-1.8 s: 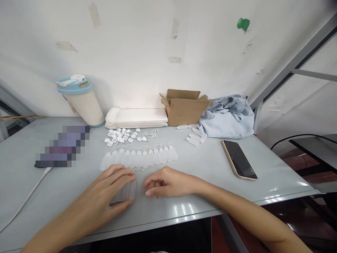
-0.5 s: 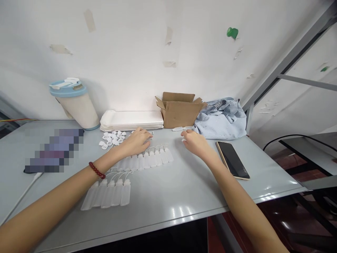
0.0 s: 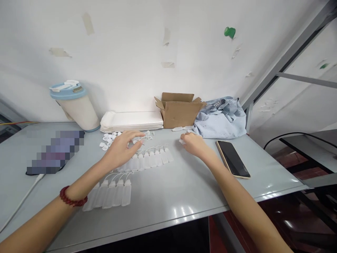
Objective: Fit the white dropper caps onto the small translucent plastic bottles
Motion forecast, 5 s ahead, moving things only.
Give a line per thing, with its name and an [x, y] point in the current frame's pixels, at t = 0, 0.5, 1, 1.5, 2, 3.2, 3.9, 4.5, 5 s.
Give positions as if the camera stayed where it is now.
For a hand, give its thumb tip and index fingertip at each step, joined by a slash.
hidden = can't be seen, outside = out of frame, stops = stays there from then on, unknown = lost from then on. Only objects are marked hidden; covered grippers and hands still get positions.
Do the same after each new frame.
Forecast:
small translucent plastic bottle: [183, 141] [162, 148] [158, 152] [156, 155] [155, 155] [154, 158] [153, 159] [152, 164] [150, 177]
white dropper cap: [143, 136] [150, 149] [152, 152] [151, 154] [152, 153] [154, 149] [154, 149] [152, 153] [152, 165]
left hand: [143, 140]/[146, 136] [146, 152]/[151, 151] [147, 155]/[152, 156] [149, 156]/[149, 159] [148, 156]/[152, 159] [155, 165]/[154, 154] [155, 166]/[154, 155] [155, 166]/[157, 155] [151, 182]/[156, 173]
right hand: [185, 142]/[182, 141] [164, 151]/[159, 147] [161, 155]/[155, 151] [158, 159]/[151, 154] [159, 158]/[152, 153] [154, 157]/[152, 152] [156, 155]/[152, 150] [152, 161]/[148, 157] [148, 173]/[149, 176]

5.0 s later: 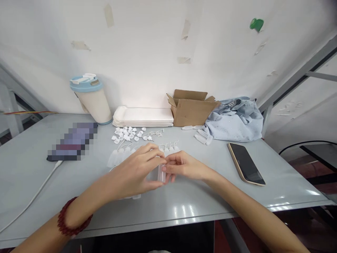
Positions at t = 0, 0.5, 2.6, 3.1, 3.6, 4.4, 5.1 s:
small translucent plastic bottle: [162, 174] [149, 194] [144, 189] stops
small translucent plastic bottle: hidden hidden hidden hidden [200, 139] [199, 140] [176, 147]
white dropper cap: [163, 162] hidden [144, 177] stops
left hand: [162, 179]/[167, 170] [144, 202]/[151, 185] [143, 133]/[145, 134] [149, 138]/[150, 136] [154, 141]/[158, 137] [146, 134]/[150, 131] [155, 142]/[160, 137]
right hand: [160, 169]/[160, 173] [156, 201]/[152, 196] unknown

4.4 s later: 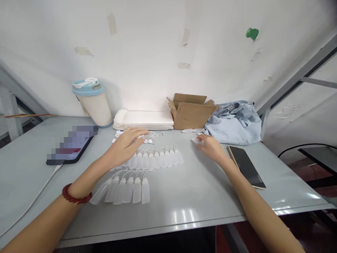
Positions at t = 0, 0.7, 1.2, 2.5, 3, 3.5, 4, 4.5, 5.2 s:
small translucent plastic bottle: [199, 143] [177, 150] [177, 150] [177, 149] [174, 153] [173, 161] [171, 164] [167, 189] [157, 191]
white dropper cap: hidden [160, 141] [153, 140] [166, 153] [167, 153] [171, 153] [171, 152] [167, 177] hidden
left hand: [147, 138]/[151, 134] [156, 146]/[161, 141] [152, 145]/[154, 138] [163, 159]/[169, 154] [162, 160]/[169, 154] [164, 163]/[173, 156] [168, 172]/[175, 156] [162, 195]/[167, 185] [152, 198]/[154, 190]
right hand: [198, 144]/[196, 140] [179, 155]/[176, 146] [179, 155]/[177, 147] [181, 155]/[176, 143] [179, 160]/[171, 149] [175, 162]/[170, 152] [175, 162]/[167, 156] [169, 187]/[162, 187] [167, 197]/[154, 184]

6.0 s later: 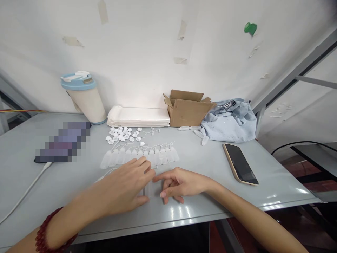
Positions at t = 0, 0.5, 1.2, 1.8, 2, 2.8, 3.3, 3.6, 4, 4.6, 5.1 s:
small translucent plastic bottle: hidden [199, 134] [199, 134] [198, 142] [186, 144] [167, 161] [166, 162] [167, 162] [168, 165] [168, 163] [165, 159]
white dropper cap: hidden hidden [157, 148] [152, 149] [152, 149] [159, 156] [160, 157] [161, 158] [163, 162] [163, 158] [163, 152]
left hand: [144, 196]/[148, 187] [162, 181]/[160, 165] [161, 164]/[161, 148] [147, 151]/[156, 148] [148, 151]/[155, 151] [155, 158]/[161, 155] [156, 159]/[164, 158] [159, 161]/[163, 158] [160, 166]/[168, 162] [157, 161]/[162, 163] [162, 164]/[163, 157]
right hand: [161, 198]/[148, 182] [163, 193]/[153, 187] [213, 140]/[202, 138] [201, 145]/[197, 142] [188, 146]/[186, 143] [169, 167]/[166, 159] [168, 169]/[165, 157] [169, 169]/[165, 159] [168, 172]/[164, 159] [166, 170]/[161, 159] [165, 165]/[166, 158]

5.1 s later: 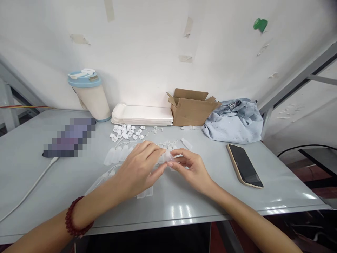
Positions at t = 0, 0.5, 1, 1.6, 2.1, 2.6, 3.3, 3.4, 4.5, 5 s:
small translucent plastic bottle: [168, 157] [169, 169] [160, 191] [157, 184] [156, 181] [158, 188] stops
small translucent plastic bottle: [187, 143] [187, 143] [187, 143] [187, 143] [187, 143] [187, 144] [188, 142] [190, 140] [172, 154] [174, 152]
white dropper cap: [166, 151] hidden hidden hidden hidden [155, 174] [155, 174] [155, 174] hidden hidden
white dropper cap: hidden hidden hidden hidden hidden hidden [155, 130] [155, 131] [167, 150] [171, 149]
left hand: [165, 163]/[166, 155] [169, 173]/[163, 161] [157, 194]/[152, 188] [154, 192]/[149, 181] [160, 188]/[151, 177] [145, 143]/[147, 140] [150, 134]/[157, 135] [148, 136]/[156, 134] [154, 161]/[167, 153] [158, 164]/[173, 156]
right hand: [168, 163]/[168, 156] [164, 169]/[171, 164] [161, 186]/[165, 187] [162, 189]/[158, 181] [162, 189]/[157, 181] [183, 145]/[179, 145] [186, 145]/[184, 140] [187, 142]/[185, 139] [173, 157]/[171, 149] [174, 156]/[170, 144]

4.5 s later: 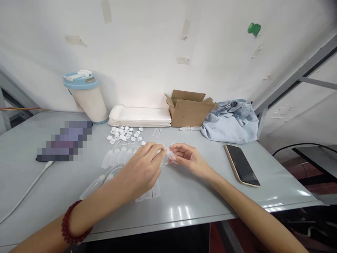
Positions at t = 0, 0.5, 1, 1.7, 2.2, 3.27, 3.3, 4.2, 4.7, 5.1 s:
small translucent plastic bottle: [172, 155] [173, 154] [175, 155] [176, 157] [175, 159] [170, 168] [170, 169] [173, 167] [172, 183] [167, 189]
white dropper cap: [166, 151] [169, 151] [172, 149] [171, 149] [171, 151] [171, 155] [171, 155] [172, 155] [171, 171] hidden
left hand: [153, 163]/[165, 155] [157, 166]/[172, 157] [159, 167]/[174, 158] [161, 165]/[173, 158] [162, 165]/[173, 161] [165, 171]/[175, 159] [166, 172]/[175, 159] [170, 171]/[175, 159] [170, 185]/[172, 180] [168, 193]/[164, 186]
right hand: [172, 159]/[169, 150] [173, 158]/[168, 146] [175, 154]/[170, 147] [175, 155]/[172, 150] [175, 155]/[172, 151] [173, 163]/[165, 156] [173, 164]/[165, 155] [173, 163]/[164, 155] [170, 175]/[172, 184] [168, 180]/[168, 185]

